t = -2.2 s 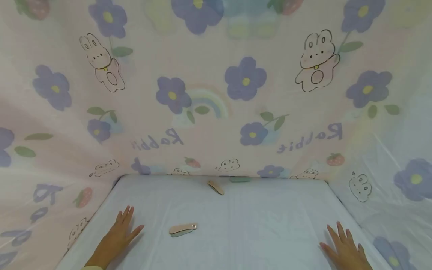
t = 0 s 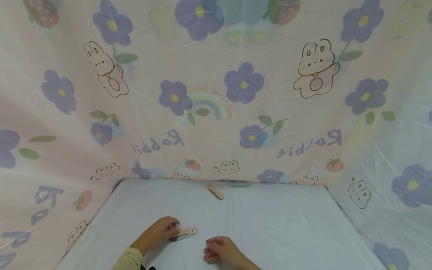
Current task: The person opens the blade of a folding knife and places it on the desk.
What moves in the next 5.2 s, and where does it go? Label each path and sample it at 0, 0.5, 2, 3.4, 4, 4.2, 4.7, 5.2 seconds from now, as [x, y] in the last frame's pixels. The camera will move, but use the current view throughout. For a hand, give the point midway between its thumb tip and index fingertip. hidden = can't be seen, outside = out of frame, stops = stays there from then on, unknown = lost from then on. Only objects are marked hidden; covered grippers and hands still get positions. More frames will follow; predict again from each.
pink folding knife: [183, 233] [185, 233] [201, 230] [215, 231] [218, 233] [219, 235] [221, 249] [222, 248]
left hand: [181, 230] [185, 233] [202, 228] [210, 233] [211, 236] [212, 238] [212, 247] [214, 247]
right hand: [209, 247] [197, 249] [204, 233] [224, 238] [231, 237] [233, 238] [234, 248] [234, 247]

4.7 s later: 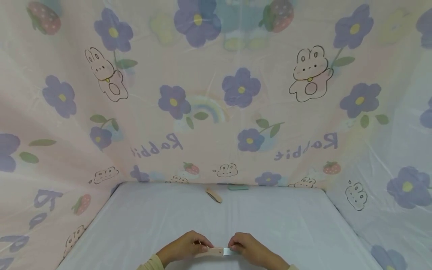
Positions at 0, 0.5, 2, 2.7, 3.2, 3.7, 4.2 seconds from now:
pink folding knife: [219, 252] [220, 252] [228, 220] [227, 214] [228, 214] [228, 217] [225, 217]
left hand: [211, 250] [213, 250] [220, 217] [220, 214] [220, 217] [219, 216] [214, 203]
right hand: [232, 251] [232, 250] [241, 219] [238, 214] [238, 217] [238, 218] [230, 212]

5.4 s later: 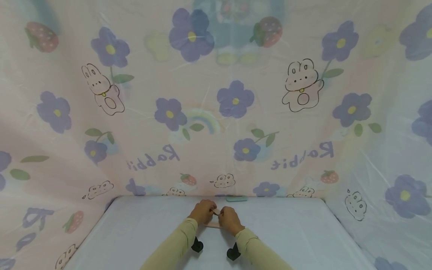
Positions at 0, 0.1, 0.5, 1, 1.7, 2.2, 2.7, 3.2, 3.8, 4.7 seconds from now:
pink folding knife: [216, 211] [216, 211] [216, 213] [214, 214] [217, 205] [220, 207] [225, 220] [226, 232] [227, 240] [228, 252]
left hand: [216, 212] [216, 213] [215, 213] [213, 215] [216, 209] [223, 205] [228, 218] [228, 229] [230, 237] [230, 244]
right hand: [222, 217] [222, 217] [223, 217] [222, 217] [223, 205] [230, 201] [231, 217] [231, 231] [235, 238] [235, 248]

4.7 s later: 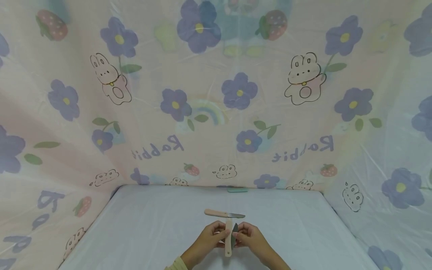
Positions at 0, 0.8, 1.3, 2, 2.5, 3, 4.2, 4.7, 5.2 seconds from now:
pink folding knife: [229, 238] [227, 236] [225, 229] [227, 223] [226, 221] stops
left hand: [231, 231] [222, 225] [215, 222] [213, 220] [212, 221] [213, 224] [212, 220] [212, 206] [222, 185]
right hand: [236, 234] [243, 232] [244, 230] [245, 229] [244, 228] [246, 227] [243, 224] [248, 214] [258, 191]

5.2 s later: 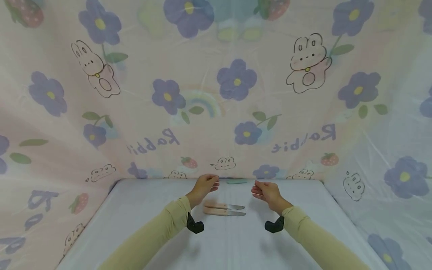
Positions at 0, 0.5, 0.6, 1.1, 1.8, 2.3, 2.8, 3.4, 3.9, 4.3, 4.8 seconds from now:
mint green folding knife: [237, 181] [237, 181] [237, 181] [238, 182] [237, 185] [235, 186] [236, 179] [238, 185] [232, 211] [228, 222] [228, 226]
left hand: [220, 179] [229, 179] [230, 180] [232, 185] [231, 188] [230, 193] [235, 185] [238, 194] [235, 221] [231, 230] [231, 235]
right hand: [258, 184] [258, 176] [257, 177] [252, 179] [249, 182] [245, 184] [243, 181] [243, 189] [237, 215] [233, 224] [233, 228]

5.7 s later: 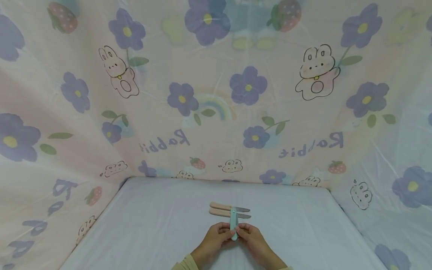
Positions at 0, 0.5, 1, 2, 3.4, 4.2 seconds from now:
mint green folding knife: [234, 224] [233, 223] [236, 221] [235, 222] [232, 236] [229, 221]
left hand: [236, 231] [235, 231] [233, 231] [224, 230] [220, 237] [218, 223]
right hand: [238, 228] [239, 228] [243, 230] [249, 233] [249, 239] [244, 227]

